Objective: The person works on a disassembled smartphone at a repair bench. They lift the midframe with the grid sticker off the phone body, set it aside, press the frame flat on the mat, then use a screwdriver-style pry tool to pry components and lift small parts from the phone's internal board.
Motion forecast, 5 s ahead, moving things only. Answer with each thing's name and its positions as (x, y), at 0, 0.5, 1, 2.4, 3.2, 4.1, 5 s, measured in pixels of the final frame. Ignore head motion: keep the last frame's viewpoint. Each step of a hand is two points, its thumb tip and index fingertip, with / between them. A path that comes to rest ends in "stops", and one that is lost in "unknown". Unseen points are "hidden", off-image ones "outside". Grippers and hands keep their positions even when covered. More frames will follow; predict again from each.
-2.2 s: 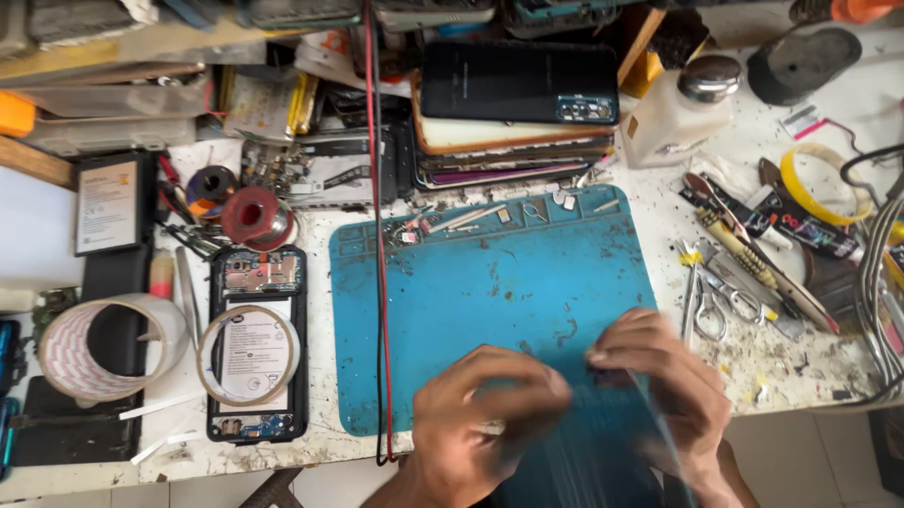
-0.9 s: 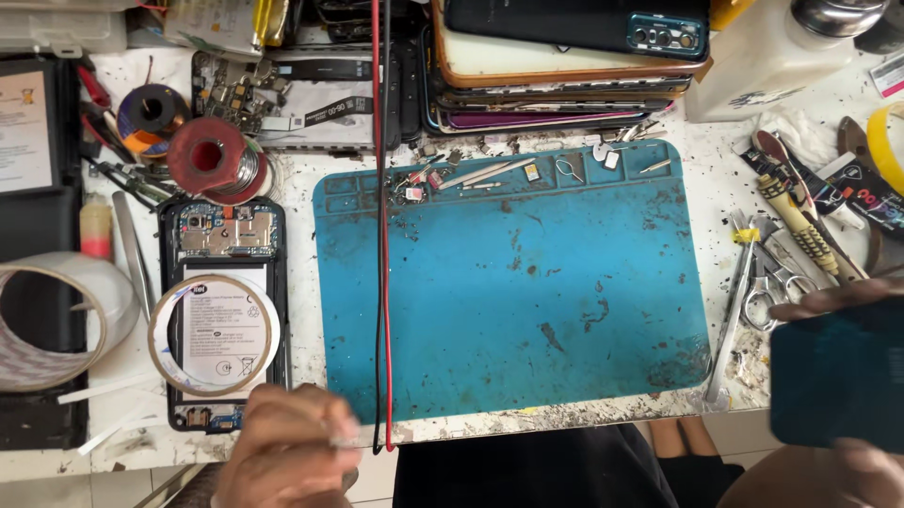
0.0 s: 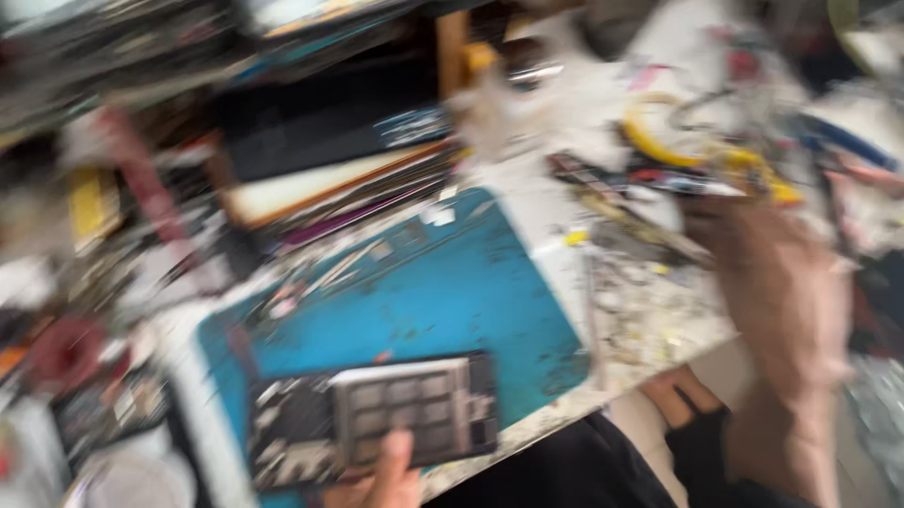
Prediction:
opened smartphone with grid sticker: (371, 421) (404, 425) (386, 435) outside (339, 470) (422, 410) (452, 354)
flat brown cleaning brush: (703, 193) (724, 200) (751, 256) (466, 394) (643, 279) (694, 235) (708, 213)
left hand: (405, 427)/(368, 371) (429, 444)/(423, 413) (403, 458)/(389, 413) outside (380, 484)/(360, 445) (455, 434)/(451, 394) (427, 446)/(315, 325)
right hand: (718, 240)/(709, 224) (579, 319)/(582, 304) (576, 338)/(583, 323) (413, 438)/(380, 409) (619, 305)/(617, 279) (581, 395)/(634, 259) (530, 388)/(464, 292)

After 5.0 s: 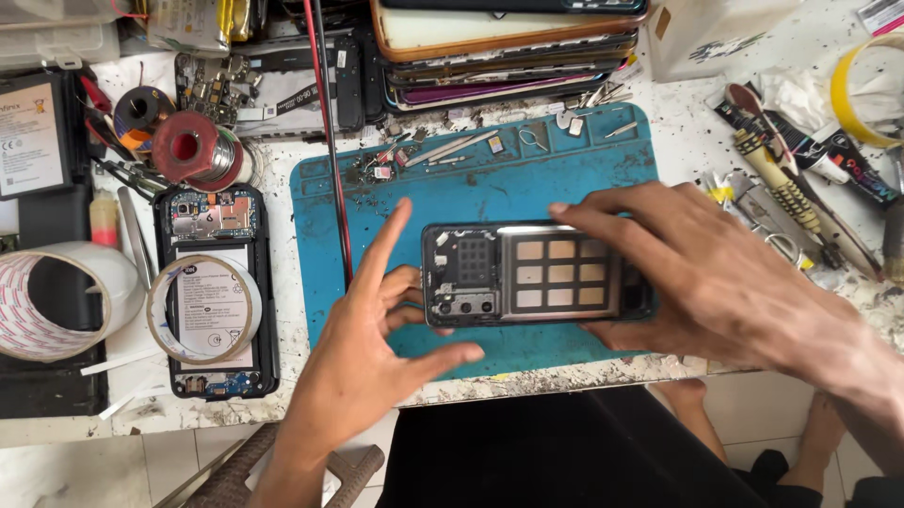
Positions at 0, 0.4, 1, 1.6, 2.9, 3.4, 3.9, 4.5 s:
opened smartphone with grid sticker: (540, 274) (521, 281) (522, 279) (515, 269) stops
cream-handled screwdriver: (780, 183) (780, 183) (780, 183) (780, 183) (817, 190) (795, 182) outside (858, 231)
left hand: (481, 356)/(403, 201) (460, 351)/(421, 235) (445, 352)/(433, 236) (569, 414)/(555, 326) (651, 432)/(620, 299) (641, 423)/(617, 304) (630, 452)/(608, 315) (604, 431)/(593, 320)
right hand: (601, 341)/(571, 215) (582, 346)/(539, 239) (566, 335)/(554, 254) (821, 245)/(836, 219) (880, 237)/(867, 190) (852, 225)/(846, 192) outside (847, 268)/outside

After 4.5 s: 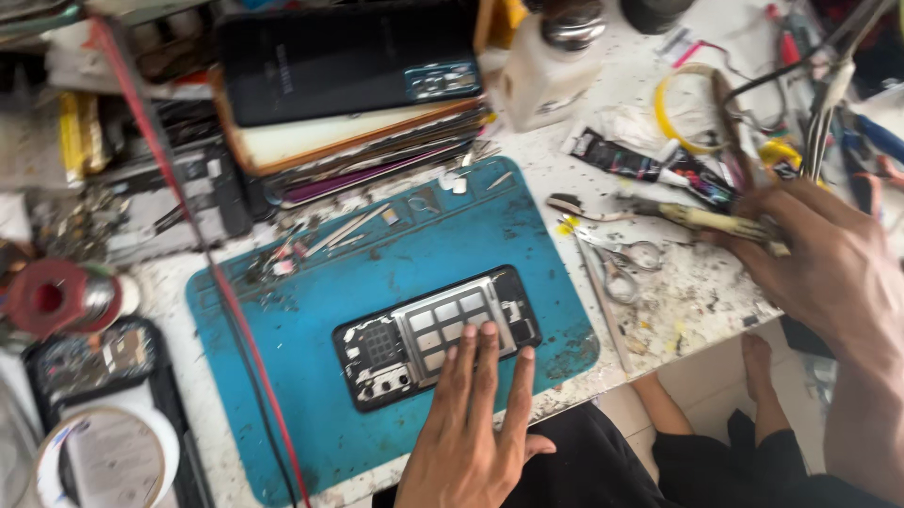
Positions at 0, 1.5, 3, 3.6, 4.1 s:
cream-handled screwdriver: (709, 222) (694, 252) (623, 284) (595, 263) (602, 267)
left hand: (561, 454)/(525, 352) (643, 363)/(633, 247) (508, 337)/(512, 318) (508, 338)/(523, 323) (512, 345)/(526, 337)
right hand: (713, 249)/(748, 220) (662, 279)/(688, 260) (584, 320)/(666, 199) (563, 302)/(650, 169) (574, 301)/(663, 170)

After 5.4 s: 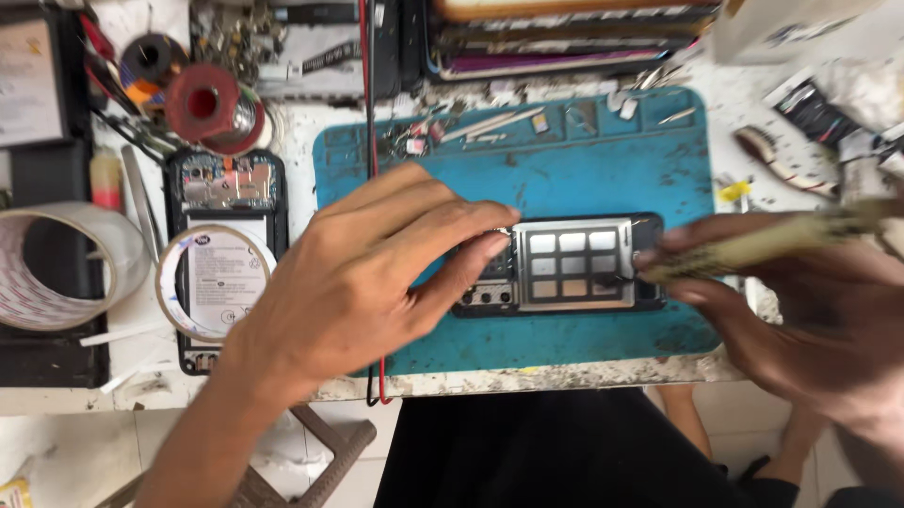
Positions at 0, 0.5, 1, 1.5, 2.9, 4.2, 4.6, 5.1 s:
cream-handled screwdriver: (763, 246) (629, 123) (515, 102) (653, 203) (722, 286) (642, 325) (603, 281) (607, 266)
small black square component: (607, 279) (520, 203) (435, 161) (516, 247) (586, 299) (530, 283) (528, 279) (524, 273)
left hand: (495, 249)/(500, 225) (358, 194)/(357, 160) (329, 180)/(321, 169) (444, 263)/(412, 230) (467, 365)/(483, 247) (460, 371)/(500, 254) (463, 334)/(496, 227) (386, 209)/(394, 193)
right hand: (685, 305)/(685, 243) (579, 160)/(583, 131) (498, 126)/(491, 101) (626, 222)/(587, 218) (656, 315)/(619, 283) (610, 357)/(563, 304) (596, 316)/(572, 272) (567, 328)/(567, 255)

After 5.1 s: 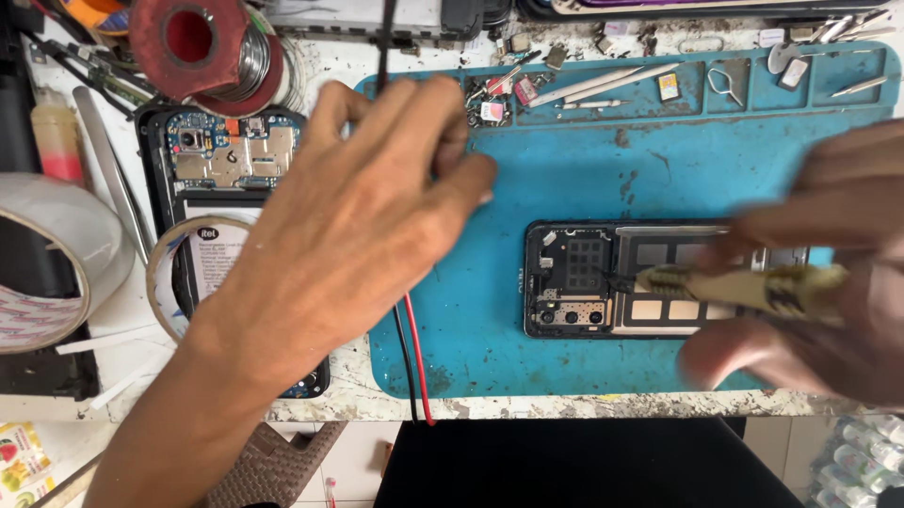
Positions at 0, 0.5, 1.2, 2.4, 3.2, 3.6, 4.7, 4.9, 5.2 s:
cream-handled screwdriver: (742, 289) (727, 324) (705, 311) (783, 335) (775, 358) (783, 392) (751, 299) (745, 304) (704, 359)
small black square component: (619, 282) (623, 282) hidden (556, 300) (555, 292) (553, 282) (578, 280) (575, 281) hidden
left hand: (450, 195)/(462, 173) (458, 201)/(468, 168) (529, 242)/(542, 225) (544, 321)/(531, 269) (527, 286)/(501, 265) (526, 284)/(492, 257) (516, 314)/(539, 231) (517, 302)/(541, 230) (512, 306)/(540, 222)
right hand: (680, 363)/(677, 263) (685, 379)/(658, 295) (726, 346)/(660, 281) (679, 288)/(636, 254) (714, 314)/(664, 292) (723, 383)/(654, 320) (683, 309)/(667, 269) (669, 309)/(656, 267) (636, 371)/(591, 279)

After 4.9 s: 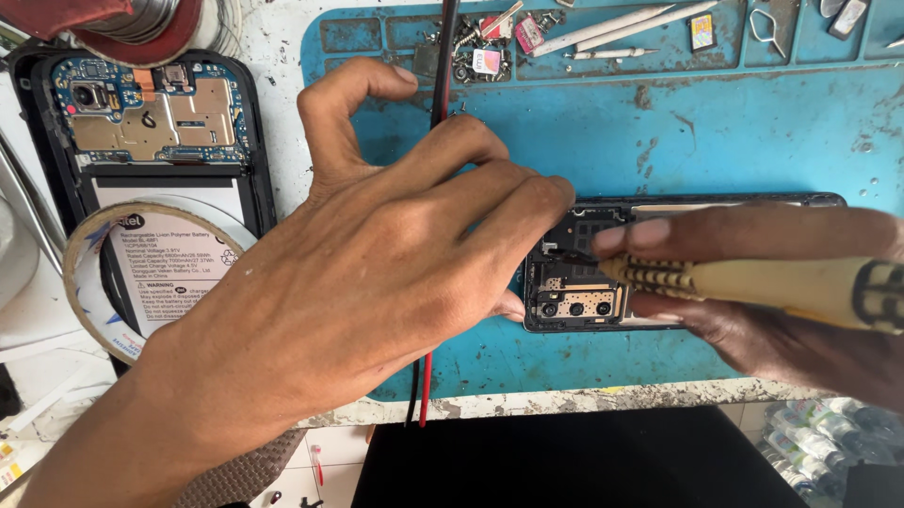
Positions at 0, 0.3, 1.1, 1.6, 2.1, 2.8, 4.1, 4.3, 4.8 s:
cream-handled screwdriver: (756, 282) (732, 356) (671, 283) (655, 271) (675, 265) (798, 54) (745, 22) stops
small black square component: (571, 257) hidden hidden hidden hidden (635, 152) (632, 140) stops
left hand: (514, 288)/(544, 207) (509, 293)/(544, 198) (401, 163)/(420, 155) (421, 157)/(428, 139) (434, 185)/(464, 147) (458, 221)/(458, 209) (414, 152)/(411, 121) (410, 154)/(414, 130) (417, 156)/(405, 144)
right hand: (673, 287)/(660, 241) (651, 367)/(601, 263) (675, 315)/(618, 271) (665, 312)/(619, 273) (689, 313)/(657, 261) (673, 162)/(748, 70) (666, 104)/(676, 64) (665, 109)/(665, 73) (668, 98)/(678, 68)

